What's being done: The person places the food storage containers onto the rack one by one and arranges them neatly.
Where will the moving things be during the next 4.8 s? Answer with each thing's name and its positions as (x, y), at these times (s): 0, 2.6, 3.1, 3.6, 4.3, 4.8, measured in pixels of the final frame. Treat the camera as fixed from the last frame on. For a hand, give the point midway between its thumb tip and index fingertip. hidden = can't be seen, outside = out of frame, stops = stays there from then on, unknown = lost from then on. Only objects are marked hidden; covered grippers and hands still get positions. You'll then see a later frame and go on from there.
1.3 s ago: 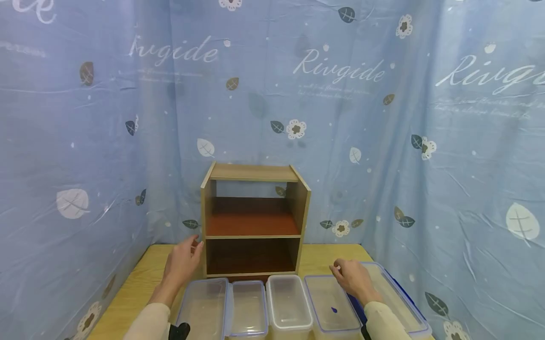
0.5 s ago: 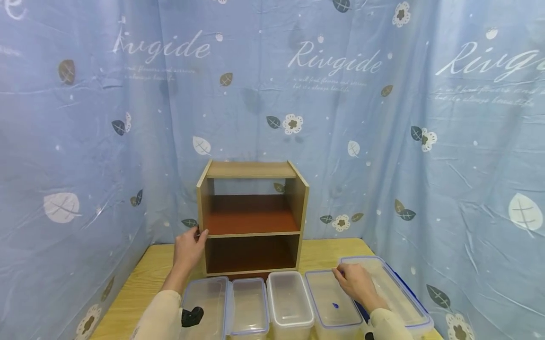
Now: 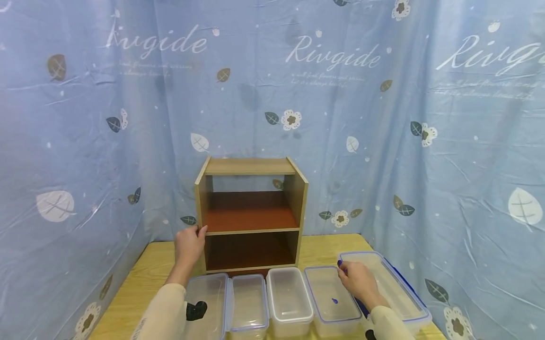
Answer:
large clear container with dark blue clips: (388, 291) hidden hidden (382, 283) (378, 263) (366, 244)

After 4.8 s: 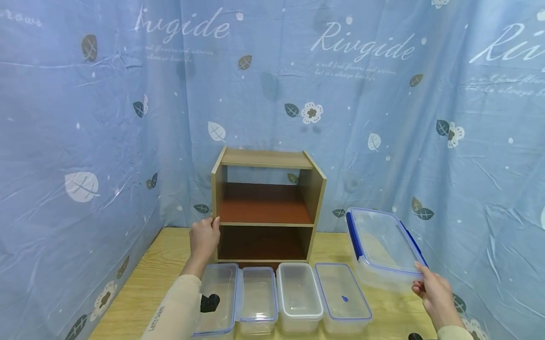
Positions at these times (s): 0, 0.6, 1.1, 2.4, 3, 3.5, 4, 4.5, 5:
large clear container with dark blue clips: (386, 247) (378, 230) (375, 211) (365, 161) (335, 150) (307, 152) (290, 160) (289, 159) (282, 153)
right hand: (422, 270) (415, 246) (411, 226) (404, 176) (374, 162) (342, 162) (323, 167) (324, 161) (317, 156)

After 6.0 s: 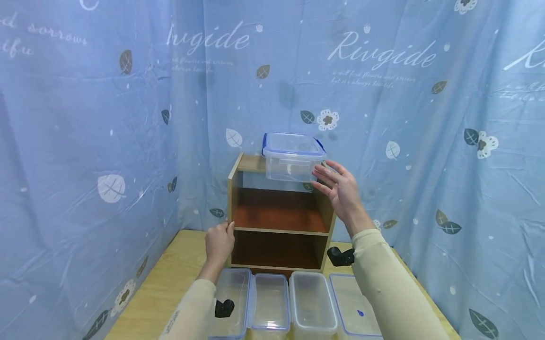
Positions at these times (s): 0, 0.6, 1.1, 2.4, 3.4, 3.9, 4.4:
right hand: (328, 164) (357, 181) (365, 202) (384, 299) (382, 335) (380, 333) unknown

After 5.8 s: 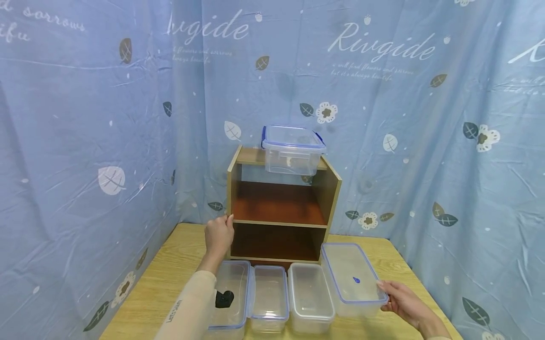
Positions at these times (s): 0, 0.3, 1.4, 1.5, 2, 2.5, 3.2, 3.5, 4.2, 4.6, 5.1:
clear container with blue rim and blue vent: (353, 279) (349, 272) (320, 250) (318, 247) (300, 237) (286, 223) (275, 212) (268, 209) (264, 204) (261, 203) (257, 199)
right hand: (379, 288) (375, 282) (347, 261) (344, 259) (324, 246) (308, 228) (297, 214) (294, 212) (282, 207) (276, 220) (272, 217)

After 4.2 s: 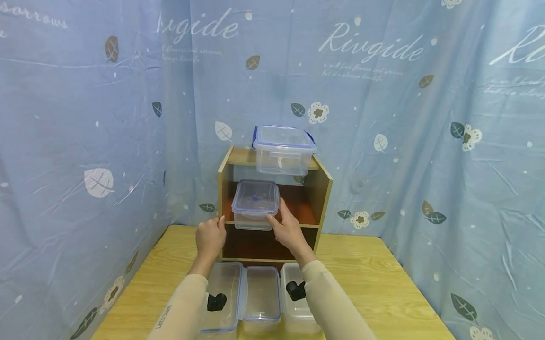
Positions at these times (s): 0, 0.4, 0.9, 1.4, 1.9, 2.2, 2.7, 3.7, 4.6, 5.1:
clear container with blue rim and blue vent: (255, 204) (252, 203) (249, 199) stops
right hand: (274, 207) (268, 220) (264, 217) (262, 216) (285, 223) (295, 239) (311, 260) (320, 287) (318, 297) (321, 299)

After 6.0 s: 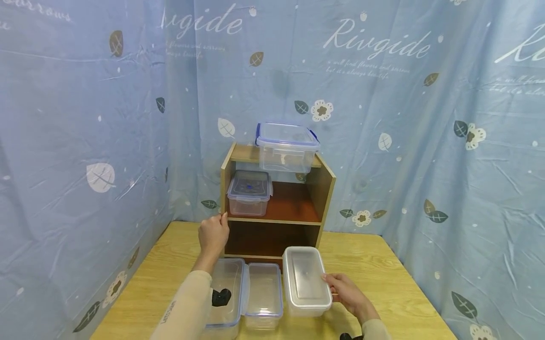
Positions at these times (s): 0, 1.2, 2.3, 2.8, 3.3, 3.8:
clear container with white rim: (307, 280) (308, 244) (304, 223) (301, 215) (300, 211) (300, 208)
right hand: (323, 280) (327, 243) (323, 217) (326, 210) (330, 206) (302, 219)

